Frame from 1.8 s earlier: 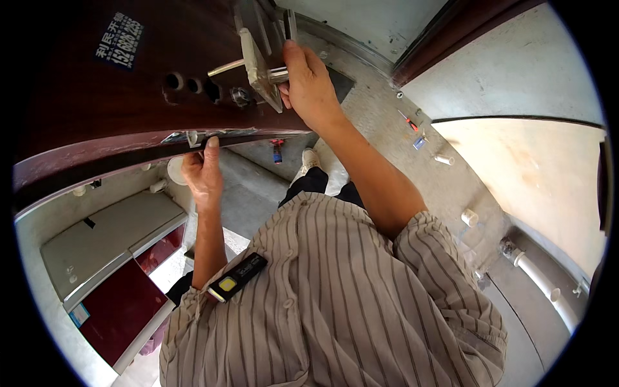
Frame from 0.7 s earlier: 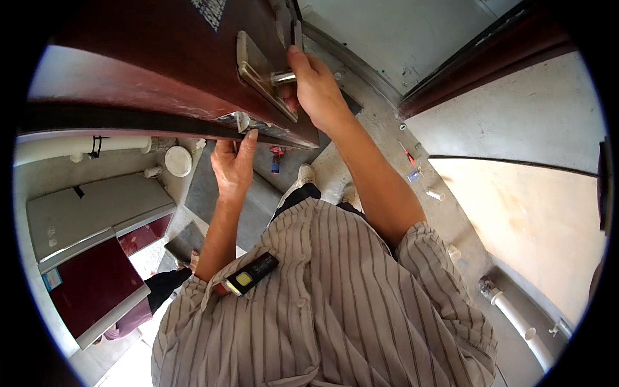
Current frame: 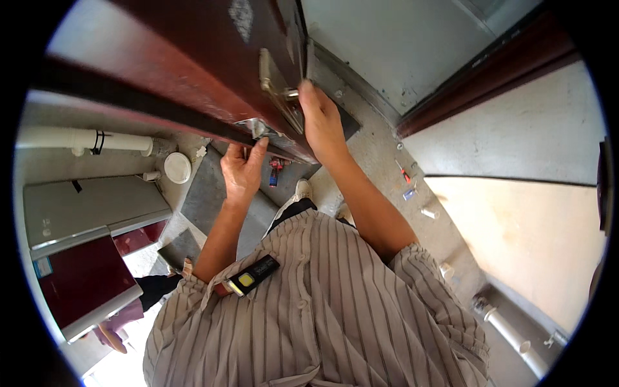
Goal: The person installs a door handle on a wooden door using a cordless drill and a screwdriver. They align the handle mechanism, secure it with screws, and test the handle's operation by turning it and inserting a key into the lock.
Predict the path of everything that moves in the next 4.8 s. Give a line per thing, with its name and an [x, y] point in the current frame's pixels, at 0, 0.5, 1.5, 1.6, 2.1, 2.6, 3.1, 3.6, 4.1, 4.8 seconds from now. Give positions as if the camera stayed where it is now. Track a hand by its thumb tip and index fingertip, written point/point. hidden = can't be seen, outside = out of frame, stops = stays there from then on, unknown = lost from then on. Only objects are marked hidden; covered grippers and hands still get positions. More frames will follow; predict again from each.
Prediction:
dark red wooden door: [208, 68] [274, 23] [394, 24] [393, 25] [344, 33] [333, 36] [318, 31] [289, 19] [288, 17] [290, 25]
metal lever handle plate with spindle: [281, 92] [315, 84] hidden hidden hidden hidden hidden [342, 84] stops
metal lever handle plate with thumb-turn: hidden [238, 97] [303, 91] [304, 91] [284, 85] [280, 80] [264, 83] [255, 98] [250, 100] [250, 99]
left hand: [262, 139]/[256, 132] [278, 140]/[257, 113] [258, 157]/[266, 160] [248, 153]/[257, 156] [230, 95]/[244, 93] [249, 81]/[253, 79] [228, 75]/[238, 80] [234, 67]/[241, 80] [232, 74]/[241, 85] [231, 77]/[240, 78]
right hand: [302, 86]/[296, 102] [253, 148]/[306, 98] [289, 111]/[355, 104] [293, 111]/[356, 104] [280, 112]/[344, 103] [279, 114]/[341, 104] [275, 114]/[337, 103] [275, 116]/[335, 105] stops

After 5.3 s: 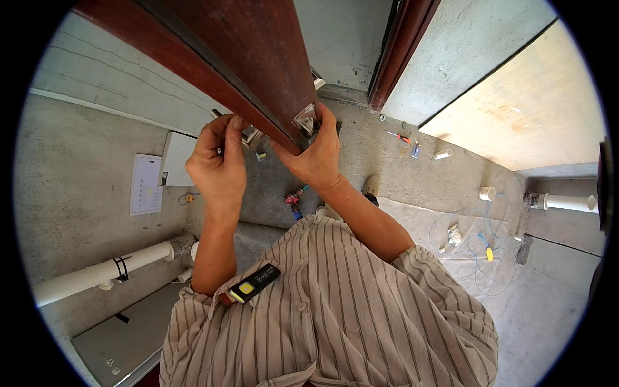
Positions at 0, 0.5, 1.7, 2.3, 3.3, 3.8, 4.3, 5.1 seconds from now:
dark red wooden door: [247, 58] [249, 58] hidden [250, 58] [254, 60] [267, 61] [266, 60] [257, 58]

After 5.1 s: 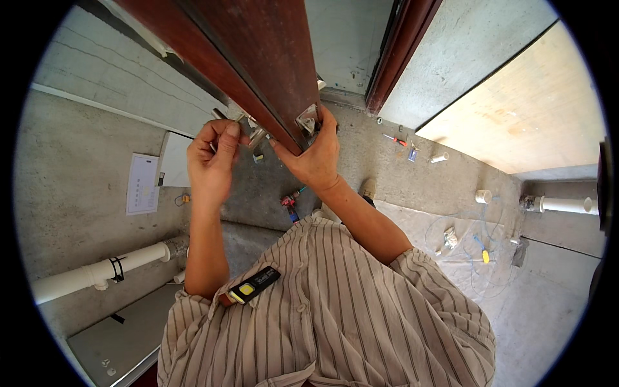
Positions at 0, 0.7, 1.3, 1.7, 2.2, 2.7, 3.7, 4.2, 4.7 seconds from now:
dark red wooden door: [259, 58] [252, 57] [258, 58] [266, 60] [276, 61] [276, 61] [290, 74] [327, 55] [313, 52]
metal lever handle plate with thumb-turn: [256, 134] [255, 134] [256, 132] [256, 132] [255, 122] [254, 121] [263, 120] [290, 112] [289, 113]
long silver screw: hidden hidden hidden hidden hidden hidden hidden [289, 213] [285, 156]
left hand: [233, 125]/[241, 130] [226, 118]/[242, 133] [236, 118]/[247, 132] [227, 120]/[245, 137] [231, 118]/[246, 129] [238, 113]/[247, 122] [210, 148]/[206, 129] [287, 207]/[290, 204] [287, 164]/[292, 159]
right hand: [278, 142]/[321, 104] [278, 142]/[321, 104] [277, 142]/[320, 104] [280, 143]/[320, 105] [277, 143]/[322, 104] [276, 143]/[321, 104] [280, 141]/[324, 106] [287, 137]/[329, 97] [290, 136]/[321, 102]

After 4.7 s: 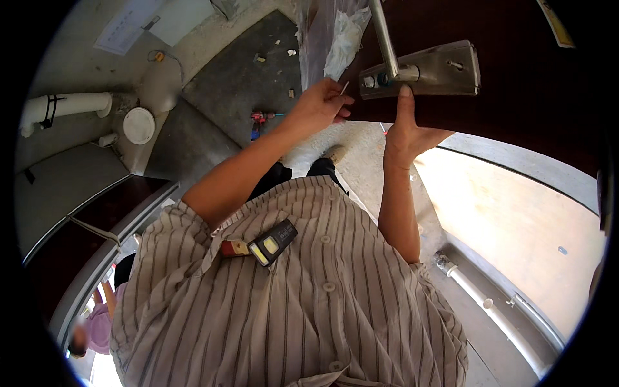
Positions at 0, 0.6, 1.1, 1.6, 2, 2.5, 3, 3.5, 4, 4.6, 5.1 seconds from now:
dark red wooden door: [498, 73] [502, 82] [495, 88] [490, 90] stops
long silver screw: [344, 88] [355, 84] stops
left hand: [342, 98]/[347, 96] [352, 84]/[356, 78] [349, 79]/[349, 81] [346, 81]/[352, 81] [346, 80]/[350, 81] [350, 80]/[353, 84] stops

